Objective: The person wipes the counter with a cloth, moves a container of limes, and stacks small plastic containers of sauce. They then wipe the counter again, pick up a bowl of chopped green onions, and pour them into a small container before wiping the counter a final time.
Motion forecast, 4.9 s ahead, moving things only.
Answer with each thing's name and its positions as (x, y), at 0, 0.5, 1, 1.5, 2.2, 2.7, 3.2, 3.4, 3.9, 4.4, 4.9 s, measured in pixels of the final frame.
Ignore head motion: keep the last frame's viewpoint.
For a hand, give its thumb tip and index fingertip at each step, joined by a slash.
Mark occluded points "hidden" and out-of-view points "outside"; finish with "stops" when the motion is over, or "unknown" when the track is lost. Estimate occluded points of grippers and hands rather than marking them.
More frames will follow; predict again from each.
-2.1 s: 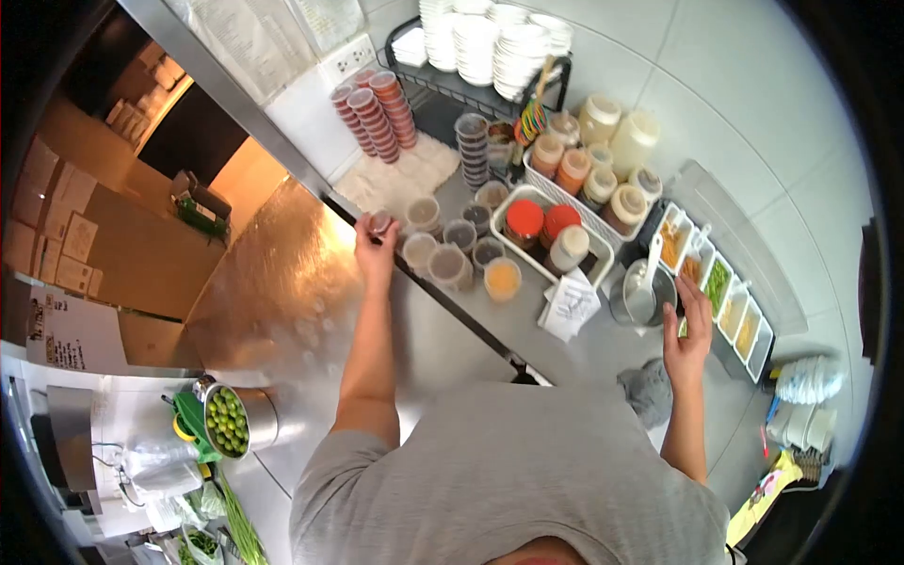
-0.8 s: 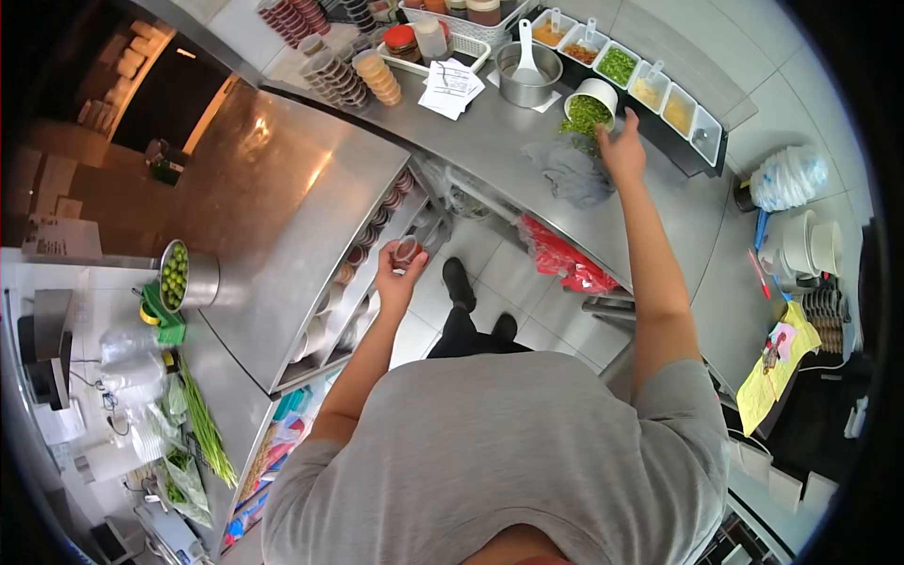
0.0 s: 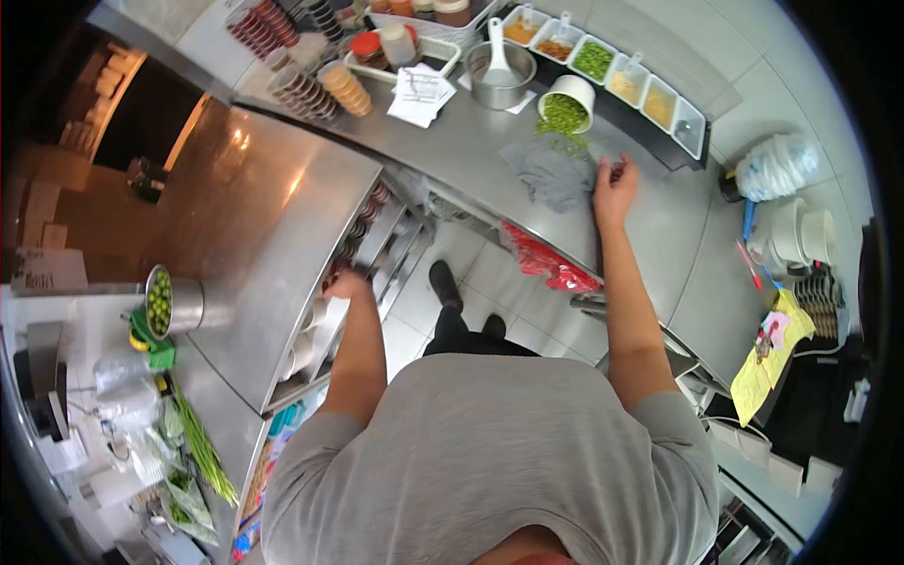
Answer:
white bowl of chopped green onions: (566, 106) (568, 102) (584, 108) (580, 123) (593, 133) (586, 179) (516, 222) (481, 243) (475, 240) (472, 238) (472, 233)
gray cloth: (552, 172) (552, 172) (567, 142) (582, 82) (605, 94) (666, 234) stops
loose pile of chopped green onions: hidden hidden hidden (563, 138) (563, 138) (563, 138) (563, 138) (563, 138) (546, 128) stops
left hand: (331, 261)/(320, 269) (547, 204)/(532, 172) (570, 124)/(574, 105) (583, 52)/(584, 58) (616, 65)/(626, 75) (687, 160)/(658, 115) (502, 193)/(514, 203) (465, 215)/(480, 228) (457, 211)/(469, 223) stops
right hand: (601, 160)/(620, 155) (579, 117)/(602, 92) (602, 120)/(606, 106) (608, 120)/(605, 127) (620, 132)/(615, 141) (614, 192)/(605, 194) (616, 171)/(641, 166) (586, 147)/(622, 139) (552, 114)/(552, 99) (535, 109)/(531, 103) (555, 137)/(551, 121)

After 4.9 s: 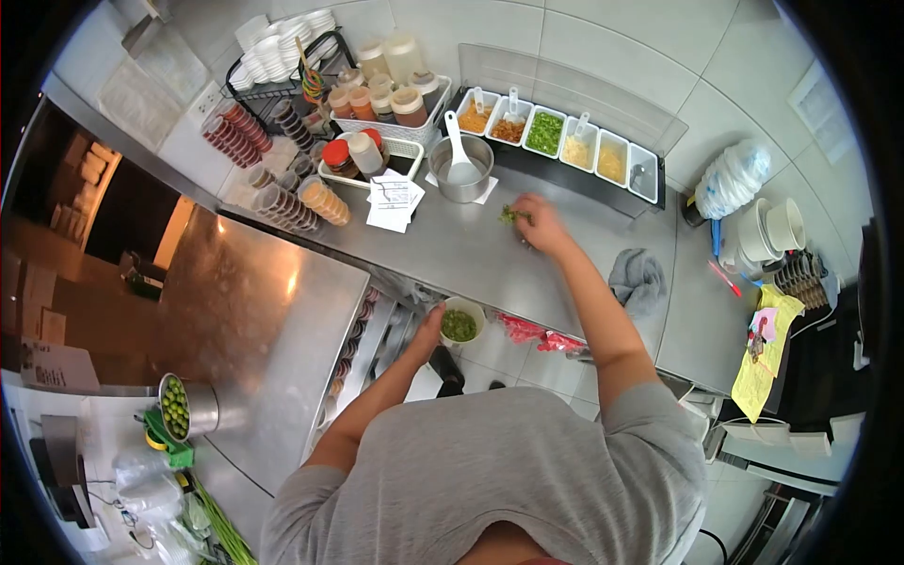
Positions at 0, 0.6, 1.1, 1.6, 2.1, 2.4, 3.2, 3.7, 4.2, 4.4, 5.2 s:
white bowl of chopped green onions: (460, 322) (459, 316) (458, 311) (452, 313) (455, 312) (448, 307) (445, 307) (438, 298) (426, 301) (408, 301) (421, 299)
gray cloth: (637, 281) (615, 256) (536, 194) (545, 193) (549, 218) (492, 213) (562, 252) (483, 224) (431, 256) (413, 273) (521, 232)
loose pile of chopped green onions: (508, 215) (522, 220) (514, 218) (483, 243) (483, 243) (486, 242) (485, 249) (462, 245) (418, 274) hidden hidden
left hand: (441, 304)/(452, 311) (436, 298)/(445, 306) (433, 292)/(444, 299) (428, 297)/(441, 303) (431, 296)/(445, 302) (424, 289)/(437, 296) (421, 291)/(432, 295) (412, 292)/(430, 293) (402, 292)/(420, 293) (393, 294)/(410, 295) (395, 291)/(407, 286)
right hand: (520, 221)/(515, 206) (613, 258)/(630, 241) (540, 208)/(528, 190) (558, 203)/(542, 191) (541, 229)/(547, 204) (496, 215)/(488, 199) (559, 235)/(562, 219) (477, 235)/(481, 215) (426, 269)/(417, 257) (414, 282)/(403, 271) (507, 225)/(503, 212)

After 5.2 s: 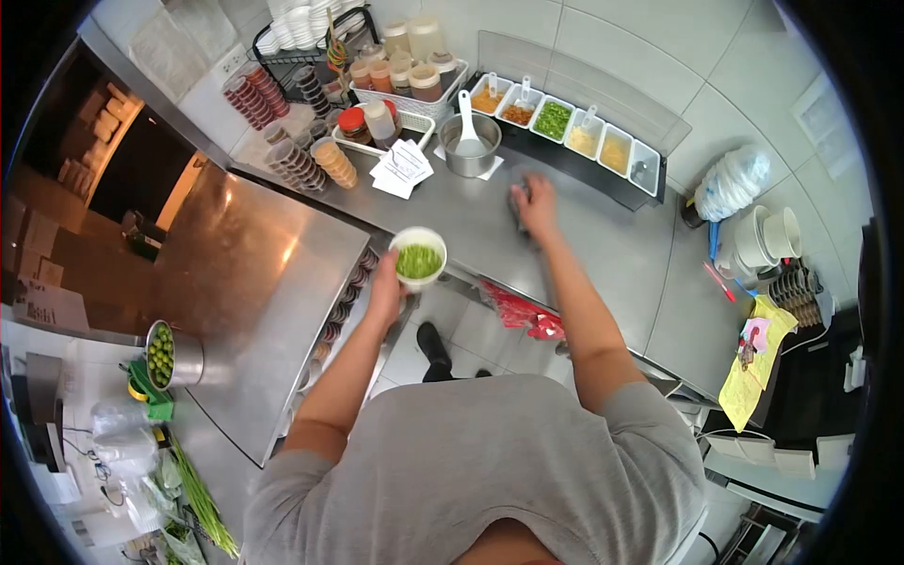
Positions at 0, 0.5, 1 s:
white bowl of chopped green onions: (418, 257) (518, 169) (538, 171)
gray cloth: (521, 208) (488, 336) (556, 265)
left hand: (393, 249)/(405, 248) (499, 155)/(492, 162) (338, 215)/(350, 201)
right hand: (508, 199)/(506, 186) (498, 344)/(477, 332) (560, 285)/(560, 265)

